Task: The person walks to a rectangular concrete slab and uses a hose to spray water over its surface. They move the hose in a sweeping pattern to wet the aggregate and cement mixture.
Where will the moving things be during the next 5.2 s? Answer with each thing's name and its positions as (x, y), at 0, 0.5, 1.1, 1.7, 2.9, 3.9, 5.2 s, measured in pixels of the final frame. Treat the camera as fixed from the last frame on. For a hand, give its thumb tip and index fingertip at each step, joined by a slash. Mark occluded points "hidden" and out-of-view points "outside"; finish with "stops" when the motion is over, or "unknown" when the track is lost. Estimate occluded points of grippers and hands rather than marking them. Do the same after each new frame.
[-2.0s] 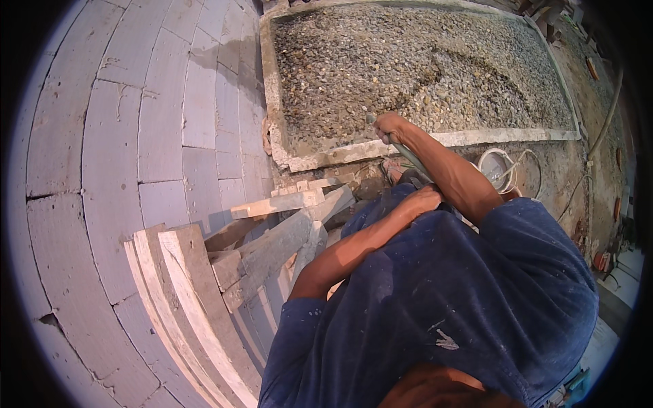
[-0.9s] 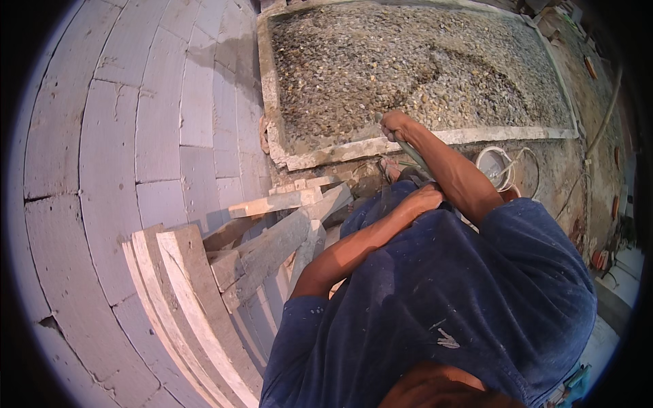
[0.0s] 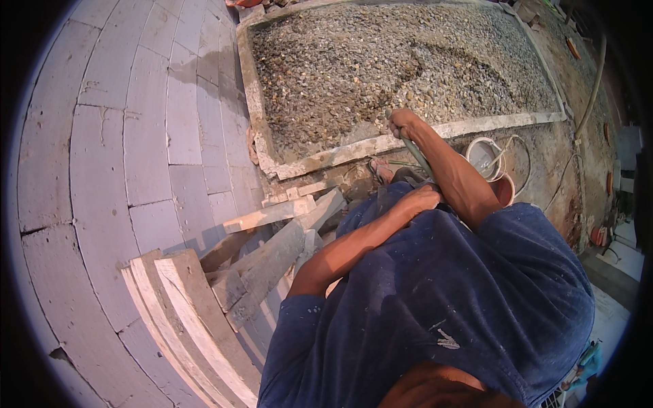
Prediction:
green water hose: (416, 153) (422, 157) (420, 160) (435, 155) (449, 157) (460, 156) (478, 156)
left hand: (434, 210)/(430, 208) (434, 214)/(442, 205) (432, 213)/(443, 208) (442, 210)/(450, 203) (451, 201)/(455, 199) (466, 193)/(455, 201) (476, 195)/(464, 201)
right hand: (388, 116)/(388, 119) (396, 118)/(396, 117) (400, 127)/(399, 126) (419, 112)/(417, 112) (437, 111)/(435, 112) (455, 107)/(453, 108) (483, 109)/(478, 109)

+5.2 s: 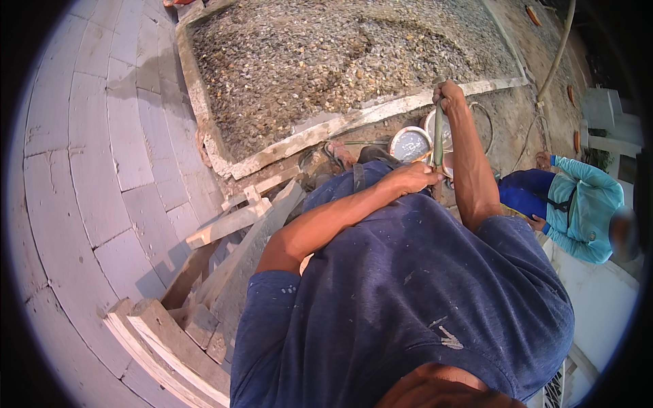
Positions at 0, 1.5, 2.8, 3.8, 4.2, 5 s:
green water hose: (439, 134) (451, 133) (446, 127) (386, 53) (322, 20) outside
left hand: (441, 177)/(429, 183) (445, 177)/(434, 183) (443, 169)/(434, 180) (407, 113)/(404, 117) (357, 69)/(361, 80) (336, 55)/(322, 57)
right hand: (441, 83)/(436, 83) (460, 84)/(456, 84) (457, 77)/(454, 76) outside outside outside

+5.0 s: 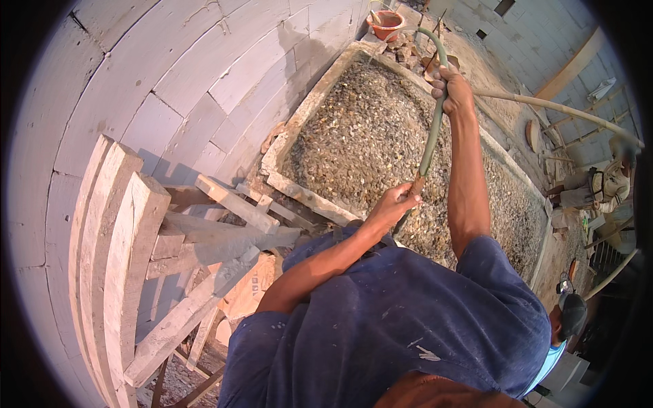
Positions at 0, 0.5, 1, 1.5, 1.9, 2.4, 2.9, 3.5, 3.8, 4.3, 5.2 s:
green water hose: (435, 131) (440, 134) (451, 144) (449, 157) (454, 159) (467, 162) (464, 168) (467, 172) (471, 175) (472, 175) (461, 162)
left hand: (422, 198)/(412, 187) (360, 225)/(360, 212) (279, 286)/(277, 280) (242, 195)/(233, 181) (424, 213)/(414, 187) (434, 216)/(426, 219) (417, 211)/(408, 212) (418, 212)/(410, 212) (422, 214)/(413, 214) (422, 211)/(411, 212) (412, 204)/(405, 201)
right hand: (441, 67)/(438, 64) (450, 70)/(450, 69) (468, 85)/(467, 82) (472, 104)/(471, 103) (478, 110)/(476, 106) (496, 118)/(495, 115) (500, 131)/(499, 130) (502, 137)/(501, 136) (507, 142)/(506, 138) (509, 144)/(509, 141) (493, 123)/(493, 121)

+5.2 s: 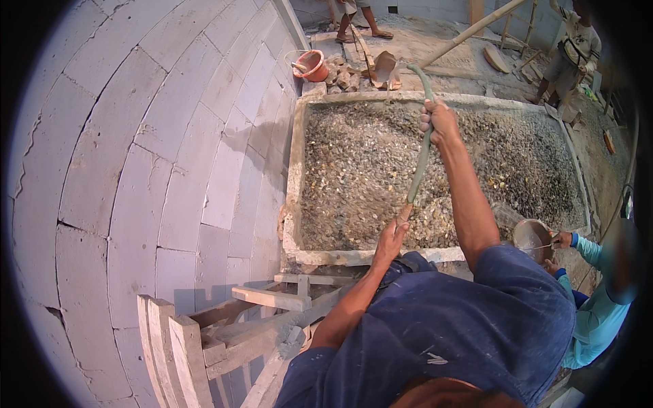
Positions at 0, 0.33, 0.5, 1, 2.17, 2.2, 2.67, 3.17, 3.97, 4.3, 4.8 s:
green water hose: (423, 158) (412, 152) (407, 147) (393, 146) (379, 144) (381, 145) (400, 154) (436, 159) (488, 170) (504, 170) (520, 164)
left hand: (406, 224)/(402, 223) (402, 222)/(396, 223) (400, 219)/(393, 222) (392, 218)/(389, 220) (385, 218)/(380, 219) (385, 219)/(380, 219) (392, 223)/(389, 225) (412, 227)/(404, 224) (438, 237)/(433, 227) (446, 235)/(443, 225) (459, 227)/(458, 215)
right hand: (426, 101)/(425, 98) (407, 96)/(405, 94) (398, 94)/(397, 94) (378, 90)/(376, 91) (362, 87)/(359, 85) (363, 87)/(361, 85) (396, 94)/(394, 91) (445, 102)/(443, 102) (510, 117)/(510, 117) (530, 117)/(530, 118) (549, 112)/(549, 113)

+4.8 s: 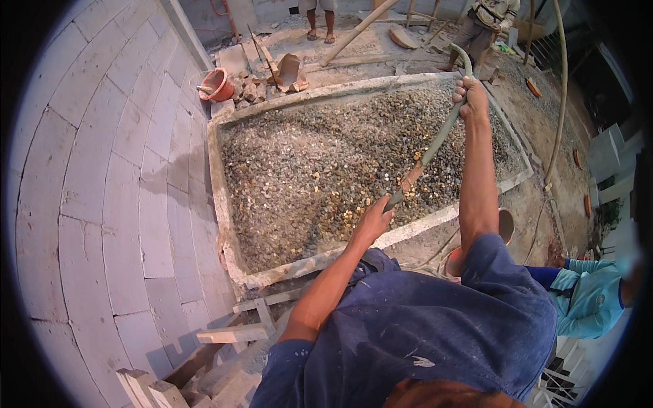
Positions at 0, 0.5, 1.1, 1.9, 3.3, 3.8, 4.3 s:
green water hose: (442, 135) (441, 130) (400, 139) (319, 156) (266, 225) (274, 232) (284, 230)
left hand: (393, 212)/(389, 201) (393, 209)/(388, 197) (369, 222)/(359, 211) (336, 243)/(329, 240) (321, 288)/(318, 286) (327, 295)/(324, 292) (331, 293)/(330, 292)
right hand: (464, 76)/(464, 77) (463, 73)/(461, 73) (410, 78)/(409, 79) (299, 93)/(299, 94) (222, 164)/(220, 163) (230, 171)/(230, 170) (241, 170)/(241, 169)

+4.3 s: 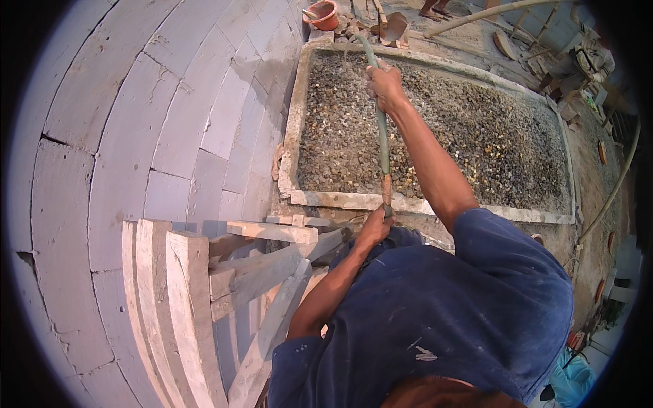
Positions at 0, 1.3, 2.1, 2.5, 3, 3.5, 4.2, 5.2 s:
green water hose: (383, 136) (394, 116) (394, 129) (395, 139) (393, 145) (392, 149) (393, 153) (392, 163)
left hand: (395, 217)/(393, 217) (401, 204)/(397, 200) (404, 213)/(400, 211) (405, 220)/(399, 218) (406, 224)/(401, 220) (406, 224)/(401, 221) (407, 229)/(401, 225) (410, 235)/(402, 229)
right hand: (367, 68)/(366, 67) (378, 51)/(378, 53) (377, 65)/(376, 68) (374, 75)/(373, 79) (370, 81)/(370, 86) (368, 85)/(368, 90) (368, 94)/(368, 100) (367, 109)/(365, 112)

